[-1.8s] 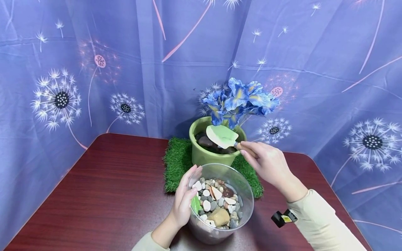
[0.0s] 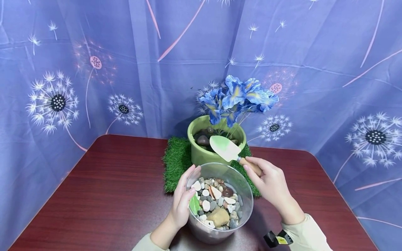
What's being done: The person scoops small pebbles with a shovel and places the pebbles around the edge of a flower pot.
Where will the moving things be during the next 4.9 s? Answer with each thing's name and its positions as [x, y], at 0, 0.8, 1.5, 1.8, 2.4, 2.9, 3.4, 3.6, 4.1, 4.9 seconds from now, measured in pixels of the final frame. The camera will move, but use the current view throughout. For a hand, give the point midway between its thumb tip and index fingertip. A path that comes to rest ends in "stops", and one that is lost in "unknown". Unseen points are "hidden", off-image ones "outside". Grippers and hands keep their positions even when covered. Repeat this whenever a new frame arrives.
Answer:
green garden shovel with wooden handle: [235, 155] [237, 163] [233, 173] [233, 178] [232, 192] [240, 192] [245, 194] [247, 195] [249, 193] [247, 184]
right hand: [249, 163] [252, 172] [251, 183] [251, 187] [249, 199] [254, 197] [257, 200] [259, 201] [266, 198] [264, 189]

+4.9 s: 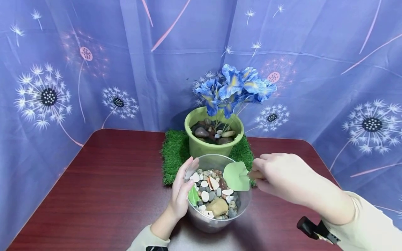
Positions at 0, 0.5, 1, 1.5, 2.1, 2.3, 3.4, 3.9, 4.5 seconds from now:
green garden shovel with wooden handle: [246, 176] [239, 176] [225, 184] [222, 187] [220, 190] [220, 193] [222, 188] [224, 186] [237, 185]
scoop of mixed pebbles with a dark red stone: [218, 183] [218, 184] [199, 188] [200, 188] [198, 192] [196, 194] [195, 184] [197, 179] [210, 174]
right hand: [262, 180] [256, 178] [240, 187] [231, 188] [231, 191] [233, 194] [236, 192] [239, 193] [255, 193]

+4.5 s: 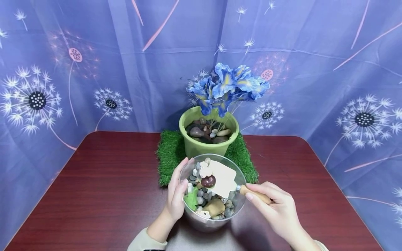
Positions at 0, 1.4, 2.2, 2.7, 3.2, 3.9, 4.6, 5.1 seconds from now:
green garden shovel with wooden handle: [232, 185] [230, 182] [228, 174] [228, 170] [228, 165] [227, 159] [227, 152] [227, 147]
scoop of mixed pebbles with a dark red stone: [205, 174] [213, 180] [211, 171] [211, 167] [211, 162] [211, 154] [212, 148] [212, 143]
right hand: [251, 192] [248, 187] [246, 179] [245, 174] [245, 170] [243, 163] [243, 155] [242, 150]

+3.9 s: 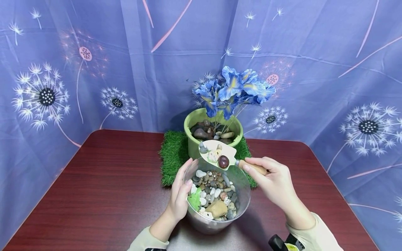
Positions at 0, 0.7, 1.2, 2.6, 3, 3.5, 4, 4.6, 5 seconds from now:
green garden shovel with wooden handle: [232, 160] [232, 154] [232, 149] [232, 139] [231, 138] [233, 138] stops
scoop of mixed pebbles with a dark red stone: [216, 155] [217, 150] [217, 144] [219, 134] [219, 133] [221, 133] [221, 133] [220, 134] [214, 140]
right hand: [248, 165] [247, 158] [246, 152] [244, 142] [243, 142] [244, 143] [244, 144] [245, 146] [245, 148]

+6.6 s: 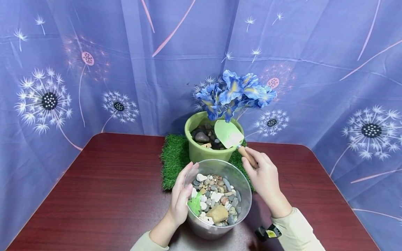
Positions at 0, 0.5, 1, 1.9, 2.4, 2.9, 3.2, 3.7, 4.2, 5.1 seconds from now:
green garden shovel with wooden handle: [236, 142] [237, 144] [239, 147] [243, 149] [244, 152] [238, 158] [237, 161] [235, 163] [235, 164] [241, 173]
right hand: [247, 154] [249, 156] [253, 159] [261, 161] [264, 163] [261, 167] [260, 169] [259, 171] [258, 171] [263, 174]

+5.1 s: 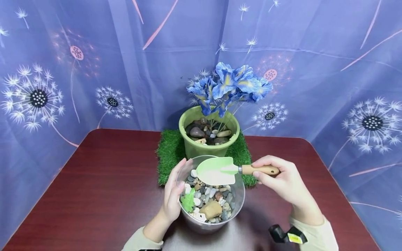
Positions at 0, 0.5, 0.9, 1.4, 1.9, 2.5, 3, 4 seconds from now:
green garden shovel with wooden handle: [234, 170] [233, 176] [229, 176] [226, 174] [221, 182] [220, 183] [223, 192] [224, 178]
right hand: [256, 171] [249, 169] [240, 170] [235, 165] [231, 170] [228, 169] [230, 172] [227, 158]

